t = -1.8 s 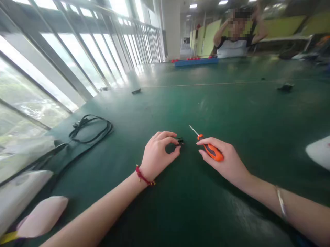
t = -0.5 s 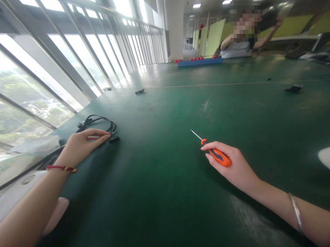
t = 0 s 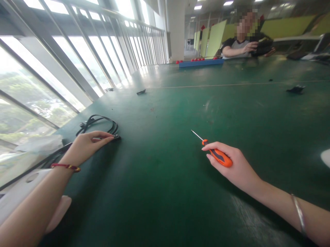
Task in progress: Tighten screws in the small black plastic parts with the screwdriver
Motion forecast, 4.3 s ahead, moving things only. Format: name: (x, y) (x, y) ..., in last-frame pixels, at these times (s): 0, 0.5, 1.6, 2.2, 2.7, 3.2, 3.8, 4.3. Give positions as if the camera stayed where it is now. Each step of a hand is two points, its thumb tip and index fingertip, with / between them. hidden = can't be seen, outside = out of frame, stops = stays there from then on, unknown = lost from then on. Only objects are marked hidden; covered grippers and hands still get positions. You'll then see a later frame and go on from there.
orange and black screwdriver: (216, 153) (215, 154) (219, 148) (226, 88) (216, 99) (213, 103) (212, 104) (214, 103)
small black plastic part: (117, 138) (117, 138) (118, 139) (177, 137) (192, 134) stops
left hand: (115, 139)/(112, 138) (115, 140)/(113, 139) (118, 140)/(116, 141) (179, 140)/(179, 139) (195, 138)/(195, 134) (195, 137)/(196, 136) stops
right hand: (208, 157)/(203, 154) (208, 158)/(203, 155) (212, 148)/(203, 142) (221, 75)/(224, 84) (210, 92)/(215, 97) (206, 97)/(212, 101) (205, 97)/(211, 102) (208, 91)/(213, 102)

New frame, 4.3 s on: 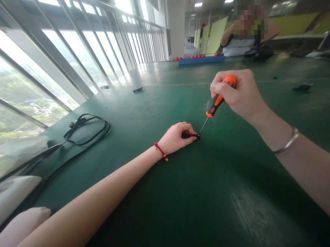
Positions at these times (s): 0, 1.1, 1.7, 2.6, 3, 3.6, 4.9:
right hand: (210, 87)/(217, 100) (213, 100)/(212, 97) (213, 92)/(211, 93) (213, 97)/(214, 98) (210, 98)/(213, 94) (210, 98)/(215, 98) (208, 95)/(215, 102)

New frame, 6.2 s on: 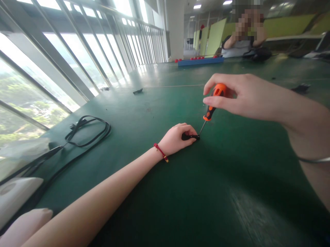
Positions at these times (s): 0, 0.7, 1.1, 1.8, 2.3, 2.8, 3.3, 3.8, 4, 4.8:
right hand: (205, 101)/(209, 99) (208, 104)/(209, 99) (208, 99)/(215, 104) (210, 105)/(210, 100) (209, 100)/(211, 104) (206, 98)/(212, 105) (207, 100)/(211, 105) (208, 102)/(207, 97) (210, 104)/(207, 97) (208, 101)/(211, 97)

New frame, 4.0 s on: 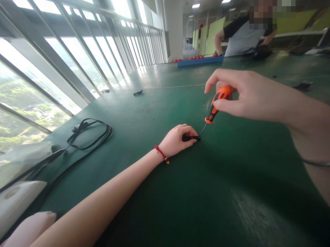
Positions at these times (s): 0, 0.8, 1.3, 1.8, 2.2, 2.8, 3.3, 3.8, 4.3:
right hand: (210, 106)/(207, 98) (209, 103)/(212, 98) (210, 101)/(217, 106) (209, 103)/(212, 100) (211, 102)/(212, 102) (209, 103)/(213, 102) (207, 100)/(213, 106) (206, 102)/(213, 105) (206, 110)/(207, 102)

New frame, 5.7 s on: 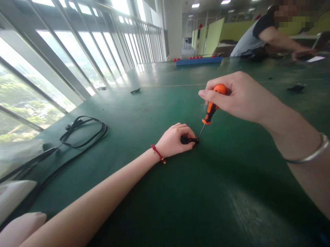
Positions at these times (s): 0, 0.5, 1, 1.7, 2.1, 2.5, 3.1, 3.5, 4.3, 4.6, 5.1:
orange and black screwdriver: (212, 106) (213, 107) (215, 110) (212, 108) (235, 150) (239, 168) (245, 177) (229, 163) (240, 181) (240, 167) (243, 174)
small black plastic part: (190, 140) (190, 140) (190, 141) (188, 141) (181, 151) (180, 154) (179, 151) (185, 151) (181, 151) stops
left hand: (194, 143)/(194, 141) (193, 143)/(194, 142) (193, 144)/(195, 142) (191, 144)/(192, 144) (184, 153)/(184, 156) (183, 154)/(182, 157) (183, 151)/(182, 153) (187, 155)/(188, 147) (182, 151)/(182, 154) stops
right hand: (201, 95)/(213, 106) (205, 108)/(207, 101) (207, 107)/(208, 105) (201, 107)/(207, 107) (227, 148)/(227, 143) (229, 173)/(235, 155) (230, 169)/(225, 169) (217, 164)/(213, 160) (225, 177)/(221, 179) (229, 170)/(230, 154) (226, 169)/(226, 161)

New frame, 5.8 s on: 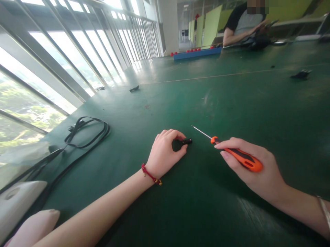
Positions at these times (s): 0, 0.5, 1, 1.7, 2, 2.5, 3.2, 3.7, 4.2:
orange and black screwdriver: (232, 152) (224, 152) (219, 152) (220, 157) (227, 147) (225, 148) (224, 150) stops
small black plastic part: (183, 143) (182, 144) (202, 161) (204, 161) (188, 142) (178, 139) (98, 156) stops
left hand: (185, 145)/(185, 142) (187, 144)/(189, 145) (201, 160)/(203, 159) (200, 159)/(201, 158) (185, 142)/(184, 143) (178, 144)/(179, 145) (99, 159)/(96, 158) (95, 158)/(89, 156) (98, 158)/(92, 158)
right hand: (222, 154)/(217, 151) (215, 157)/(210, 153) (210, 163)/(207, 153) (213, 163)/(209, 159) (218, 152)/(214, 149) (218, 152)/(213, 150) (217, 155)/(211, 155) stops

